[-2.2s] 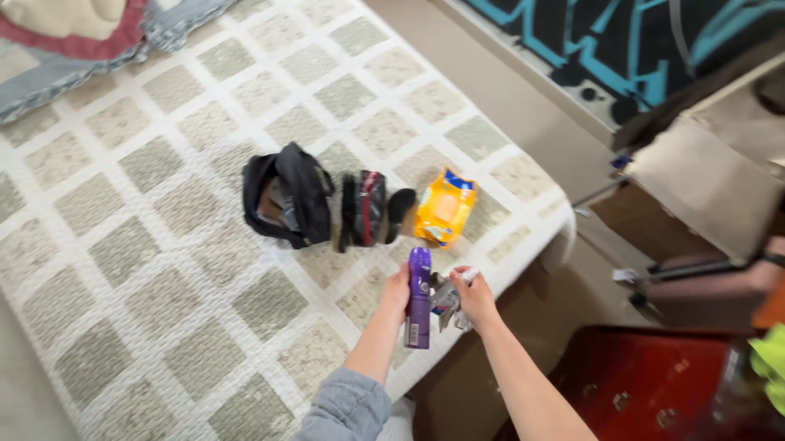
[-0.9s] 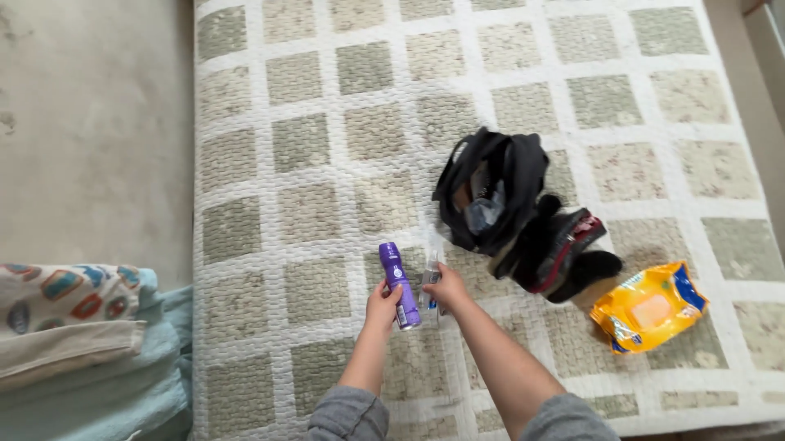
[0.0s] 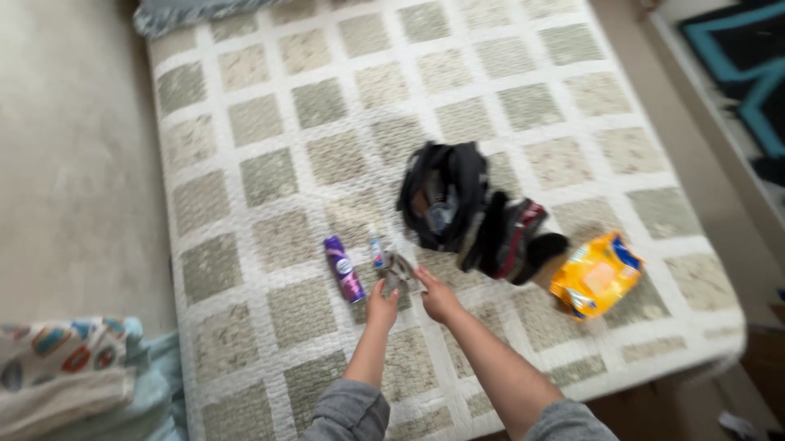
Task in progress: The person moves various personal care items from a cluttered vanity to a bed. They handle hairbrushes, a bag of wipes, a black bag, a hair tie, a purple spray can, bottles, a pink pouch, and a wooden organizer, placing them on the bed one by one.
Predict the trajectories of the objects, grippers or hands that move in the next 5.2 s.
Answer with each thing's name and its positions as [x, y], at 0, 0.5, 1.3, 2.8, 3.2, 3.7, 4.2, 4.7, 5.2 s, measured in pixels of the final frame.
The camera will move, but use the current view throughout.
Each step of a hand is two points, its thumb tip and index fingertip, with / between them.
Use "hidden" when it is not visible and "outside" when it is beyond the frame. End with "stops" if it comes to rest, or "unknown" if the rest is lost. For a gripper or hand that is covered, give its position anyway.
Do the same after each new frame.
left hand: [397, 289]/[384, 278] [607, 408]/[600, 391] outside outside outside outside outside outside outside
right hand: [424, 293]/[414, 269] outside/[671, 435] outside outside outside outside outside outside outside

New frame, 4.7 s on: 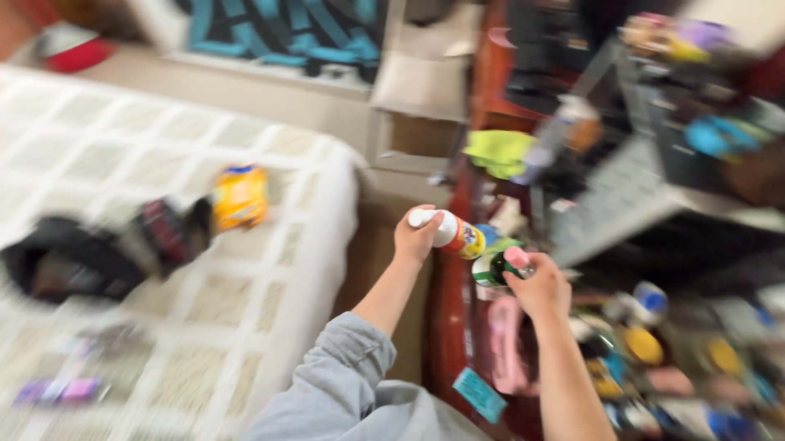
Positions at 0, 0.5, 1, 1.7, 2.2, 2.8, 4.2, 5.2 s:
white bottle with yellow and orange label: [450, 233] [285, 227] [145, 316] [3, 378] [17, 363] [3, 364] [3, 364] hidden
green bottle with white label: [493, 268] [329, 234] [178, 264] [11, 318] outside outside outside hidden
small clear bottle with pink cap: [519, 261] [347, 213] [198, 237] [48, 284] [37, 294] [31, 323] outside hidden
left hand: [442, 214]/[432, 207] [263, 215]/[255, 217] [106, 317]/[113, 333] outside [9, 370]/[46, 374] outside/[3, 396] [73, 301]/[73, 308] [422, 212]/[418, 208]
right hand: [507, 274]/[523, 263] [344, 231]/[352, 216] [198, 258]/[208, 238] [49, 311]/[62, 293] [40, 317]/[48, 300] [44, 340]/[50, 327] [77, 293]/[66, 280] [434, 219]/[436, 203]

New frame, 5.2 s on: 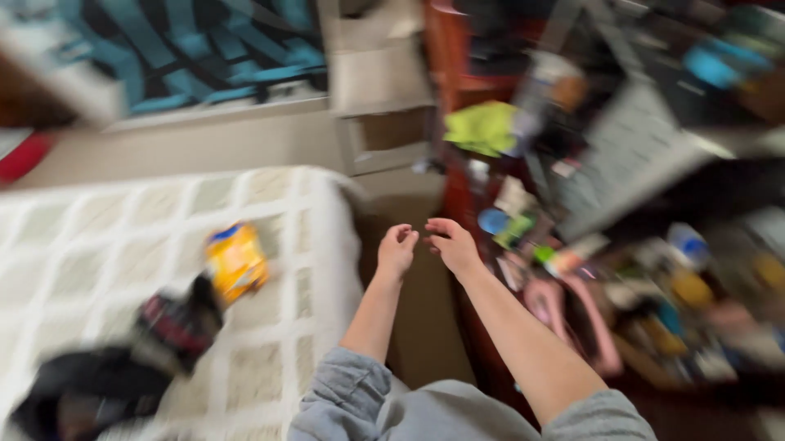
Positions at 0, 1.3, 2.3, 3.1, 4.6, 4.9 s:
dark spray bottle with white cap: hidden outside outside outside [565, 343] [482, 274]
clear plastic bag with small bottle inside: hidden outside outside outside [617, 355] [527, 275]
frosted bottle with black cap: hidden outside outside outside [578, 406] [515, 330]
left hand: [417, 233]/[411, 228] [638, 335]/[630, 328] outside/[623, 434] outside/[615, 438] [573, 357]/[576, 340] [496, 279]/[490, 265]
right hand: [432, 239]/[428, 222] [706, 422]/[716, 412] outside outside [597, 366]/[619, 372] [512, 289]/[531, 284]

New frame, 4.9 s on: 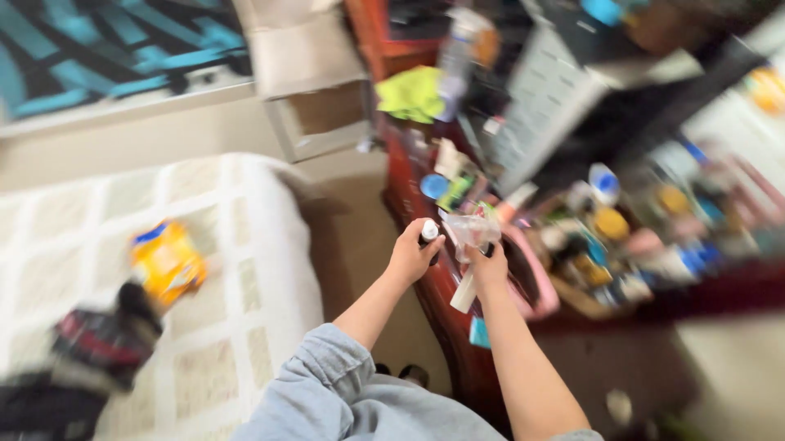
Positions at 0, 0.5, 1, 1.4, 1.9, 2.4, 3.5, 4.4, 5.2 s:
dark spray bottle with white cap: [428, 235] [259, 284] outside outside outside outside outside outside hidden
clear plastic bag with small bottle inside: [472, 232] [304, 233] [148, 357] outside outside outside outside outside hidden
frosted bottle with black cap: [467, 287] [346, 277] [214, 363] outside outside outside outside outside hidden
left hand: [443, 238]/[435, 226] [273, 273]/[258, 272] [123, 434]/outside outside outside outside outside [145, 383]/[140, 382] [416, 212]/[413, 205]
right hand: [460, 247]/[478, 241] [313, 256]/[320, 239] [158, 375]/[172, 359] outside outside outside outside [152, 361]/[143, 357] [428, 211]/[427, 202]

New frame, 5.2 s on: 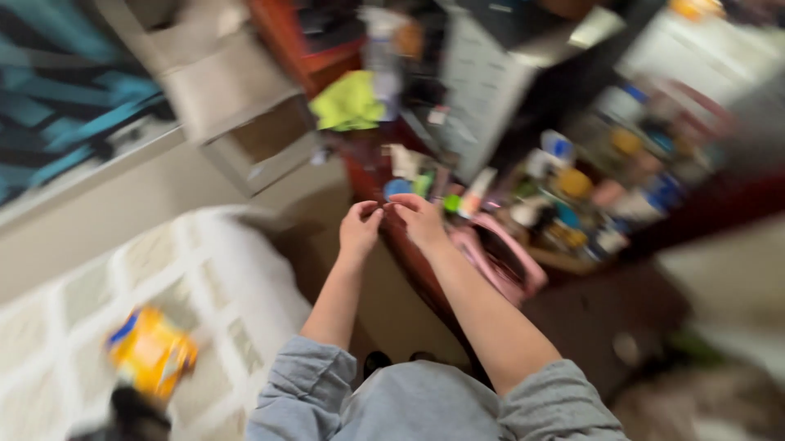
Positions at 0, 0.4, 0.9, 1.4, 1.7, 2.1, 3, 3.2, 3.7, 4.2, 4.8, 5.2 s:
teal tissue pack: hidden [491, 322] [491, 322] [510, 324] [514, 320] [538, 327] [566, 298] [568, 295] [561, 276] [460, 249] [445, 243] [438, 244]
small round white pad: [626, 347] [626, 347] [626, 347] [626, 347] [626, 347] [626, 347] [585, 302] [578, 303] [560, 307] [511, 259] hidden hidden
left hand: [382, 211]/[376, 204] [491, 229]/[488, 220] [502, 306]/[497, 300] [495, 343]/[506, 313] [508, 319]/[515, 307] [539, 335]/[535, 310] [574, 301]/[563, 280] [577, 298]/[567, 276] [568, 273]/[558, 254] [473, 252]/[465, 241] [449, 235]/[446, 236] [444, 235]/[439, 236]
right hand: [393, 207]/[389, 198] [507, 241]/[509, 230] [546, 290]/[551, 283] [545, 290]/[544, 281] [549, 309]/[547, 301] [576, 332]/[576, 323] [573, 319]/[580, 297] [538, 329]/[538, 334] [564, 311]/[565, 304] [515, 271]/[521, 258] [490, 252]/[498, 240] [491, 263]/[494, 249]

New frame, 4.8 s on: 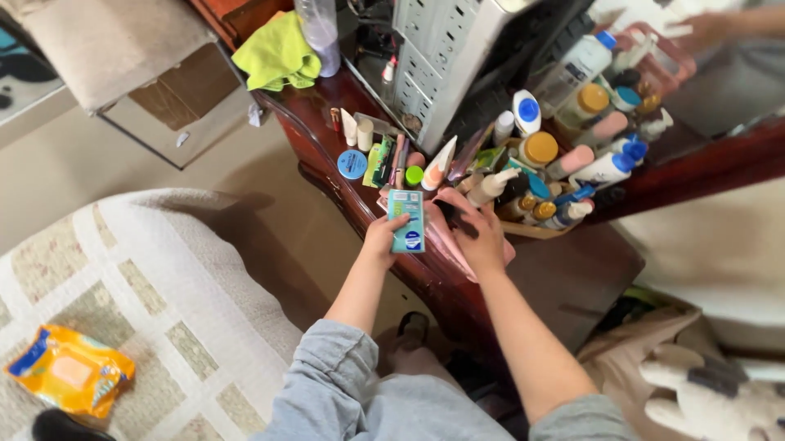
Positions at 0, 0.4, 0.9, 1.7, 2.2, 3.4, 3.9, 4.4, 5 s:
teal tissue pack: [406, 220] [399, 222] [390, 228] [194, 372] outside outside outside outside hidden
pink pouch: [464, 233] [452, 233] [444, 234] [264, 306] [182, 420] outside outside outside hidden
left hand: [410, 214]/[407, 214] [404, 214]/[399, 215] [397, 224]/[390, 222] [159, 397]/[174, 387] outside outside outside [171, 315]/[164, 313] [367, 202]/[361, 196]
right hand: [454, 229]/[462, 214] [455, 237]/[457, 220] [447, 228]/[449, 216] [230, 345]/[228, 325] outside outside outside [192, 302]/[179, 298] [403, 204]/[399, 194]

